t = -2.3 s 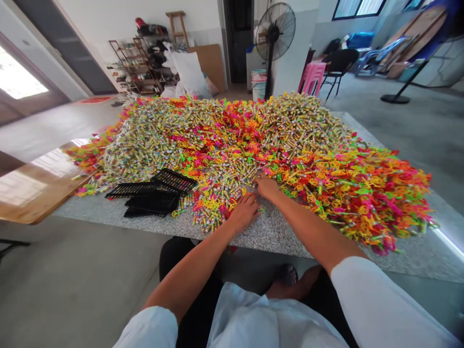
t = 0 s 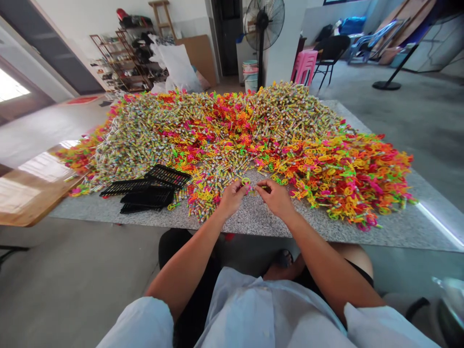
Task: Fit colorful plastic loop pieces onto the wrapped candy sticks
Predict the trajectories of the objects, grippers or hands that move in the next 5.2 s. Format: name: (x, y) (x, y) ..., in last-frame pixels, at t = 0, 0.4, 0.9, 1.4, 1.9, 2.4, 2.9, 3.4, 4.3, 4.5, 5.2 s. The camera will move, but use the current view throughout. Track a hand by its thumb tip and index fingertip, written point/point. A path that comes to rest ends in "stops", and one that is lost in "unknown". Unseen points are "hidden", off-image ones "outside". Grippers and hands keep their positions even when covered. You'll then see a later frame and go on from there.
wrapped candy stick: (256, 188) (257, 189) (256, 198) (287, 169) hidden hidden hidden hidden hidden hidden hidden
yellow-green plastic loop: (246, 182) (248, 183) (250, 191) (279, 169) hidden hidden hidden hidden hidden hidden hidden
wrapped candy stick: hidden hidden hidden hidden hidden hidden (258, 184) (257, 188) (259, 193) (260, 195) hidden
orange plastic loop: hidden hidden hidden hidden hidden hidden (244, 180) (250, 179) (256, 183) (257, 187) (287, 157)
left hand: (250, 186)/(250, 188) (251, 188)/(249, 192) (255, 189)/(251, 197) (241, 181)/(240, 180) (223, 179)/(221, 181) (241, 187)/(243, 188) (242, 178)/(248, 181) (249, 182)/(254, 182) (255, 186)/(253, 194) (257, 189)/(255, 197) (216, 172)/(215, 172)
right hand: (257, 188)/(256, 187) (258, 188)/(257, 187) (256, 198)/(256, 195) (286, 169)/(288, 169) (247, 179)/(246, 181) (241, 177)/(243, 178) (256, 188)/(258, 185) (257, 187)/(256, 188) (259, 191)/(259, 190) (261, 194)/(262, 193) (291, 154)/(288, 156)

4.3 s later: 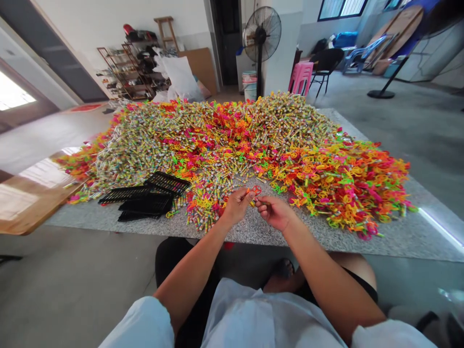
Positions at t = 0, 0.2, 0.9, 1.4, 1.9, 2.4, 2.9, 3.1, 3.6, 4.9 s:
orange plastic loop: (254, 191) (255, 195) (285, 165) hidden hidden hidden hidden hidden hidden hidden
wrapped candy stick: hidden hidden hidden hidden (246, 193) (262, 199) (268, 199) (263, 198) (264, 198) (291, 177)
yellow plastic loop: hidden hidden hidden hidden hidden (246, 199) (258, 194) (254, 192) (257, 192) (282, 174)
left hand: (253, 194)/(252, 202) (256, 197)/(254, 205) (215, 179)/(214, 179) (235, 205)/(233, 200) (241, 204)/(242, 196) (246, 202)/(246, 200) (259, 201)/(257, 199) (256, 198)/(256, 197) (258, 195)/(256, 199) (241, 196)/(239, 195)
right hand: (258, 199)/(258, 198) (260, 202)/(261, 201) (288, 162)/(286, 164) (237, 191)/(236, 191) (247, 196)/(249, 197) (263, 202)/(265, 201) (269, 200)/(268, 199) (268, 201)/(266, 199) (271, 199)/(264, 197) (291, 178)/(288, 175)

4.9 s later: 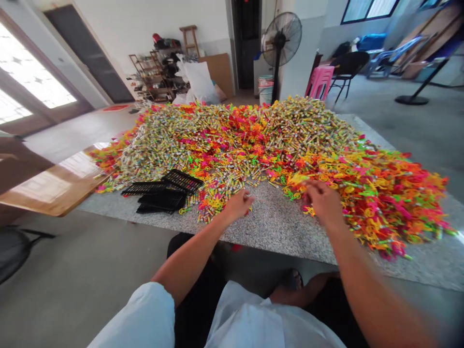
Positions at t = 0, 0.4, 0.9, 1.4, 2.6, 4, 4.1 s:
wrapped candy stick: hidden hidden hidden (251, 192) (279, 212) (274, 201) (272, 203)
pink plastic loop: hidden hidden hidden hidden (246, 175) (263, 192) (261, 194)
left hand: (253, 198)/(252, 197) (227, 187)/(225, 183) (225, 176)/(227, 171) (231, 165)/(230, 159) (244, 181)/(246, 175) (270, 200)/(267, 190) (267, 199)/(266, 191)
right hand: (308, 184)/(304, 180) (257, 189)/(254, 188) (243, 191)/(242, 189) (252, 193)/(253, 194) (276, 211)/(275, 209) (278, 202)/(277, 201) (279, 202)/(277, 202)

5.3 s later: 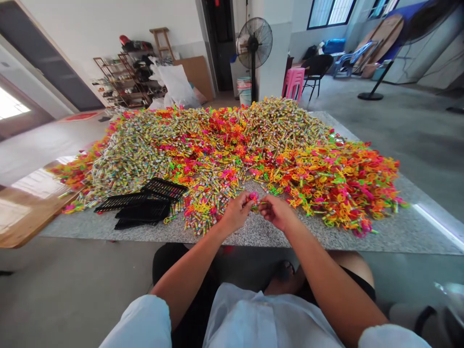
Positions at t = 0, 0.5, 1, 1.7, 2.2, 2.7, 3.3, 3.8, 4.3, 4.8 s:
wrapped candy stick: hidden hidden hidden hidden (240, 191) (248, 188) (245, 198) (244, 201) (248, 198) (253, 198)
pink plastic loop: hidden hidden hidden hidden hidden hidden (225, 186) (223, 195) (234, 195) (238, 198)
left hand: (253, 201)/(254, 198) (255, 200)/(258, 197) (256, 209)/(258, 210) (226, 193)/(227, 188) (230, 183)/(236, 174) (228, 163)/(229, 165) (231, 187)/(227, 187) (231, 196)/(228, 191) (239, 197)/(239, 192) (242, 202)/(244, 192)
right hand: (263, 199)/(261, 201) (261, 201)/(258, 203) (261, 210)/(260, 209) (247, 189)/(247, 188) (239, 195)/(240, 194) (247, 191)/(248, 192) (247, 205)/(247, 202) (247, 206)/(248, 203) (251, 202)/(249, 199) (257, 199)/(255, 198)

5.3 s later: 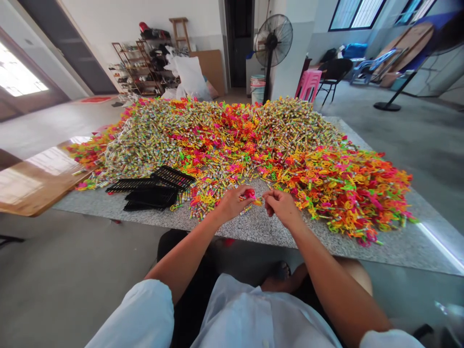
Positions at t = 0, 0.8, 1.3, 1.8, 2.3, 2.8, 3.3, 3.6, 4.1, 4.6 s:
wrapped candy stick: (262, 198) (263, 198) (263, 202) (299, 173) hidden hidden hidden hidden hidden hidden
pink plastic loop: (249, 193) (253, 193) (258, 197) (292, 165) hidden hidden hidden hidden hidden hidden
wrapped candy stick: hidden hidden hidden hidden (246, 202) (252, 203) (262, 200) (262, 197) (261, 197) (263, 201)
orange plastic loop: hidden hidden hidden hidden hidden (238, 192) (250, 194) (255, 197) (257, 197) (260, 192)
left hand: (253, 199)/(254, 191) (256, 198)/(251, 205) (258, 201)/(257, 205) (239, 196)/(241, 190) (238, 204)/(245, 197) (241, 195)/(238, 192) (250, 195)/(249, 198) (258, 201)/(259, 195) (260, 198)/(257, 202) (258, 195)/(255, 199)
right hand: (265, 196)/(264, 198) (267, 194)/(267, 197) (264, 202)/(264, 202) (303, 168)/(303, 171) (249, 213)/(246, 207) (254, 210)/(256, 210) (263, 202)/(261, 198) (264, 195)/(262, 192) (263, 193)/(262, 191) (268, 201)/(267, 199)

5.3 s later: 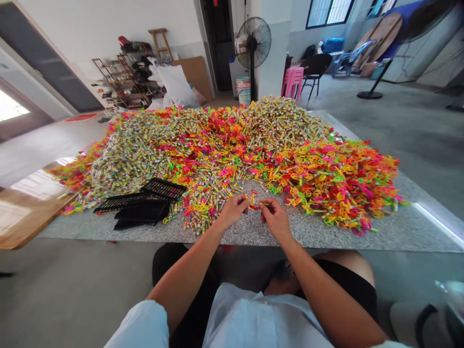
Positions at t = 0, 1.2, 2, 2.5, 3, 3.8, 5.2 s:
orange plastic loop: (253, 198) (253, 213) (271, 174) hidden hidden hidden hidden
wrapped candy stick: hidden hidden hidden (240, 196) (252, 203) (251, 196) (249, 200)
red-pink plastic loop: hidden hidden hidden hidden hidden (222, 187) (244, 195)
left hand: (251, 200)/(249, 206) (256, 202)/(254, 210) (216, 189)/(219, 189) (226, 176)/(223, 170) unknown
right hand: (262, 206)/(261, 202) (259, 212)/(259, 209) (270, 175)/(269, 176) (243, 196)/(244, 196) (254, 205)/(256, 205) (254, 198)/(254, 198) (254, 206)/(250, 200)

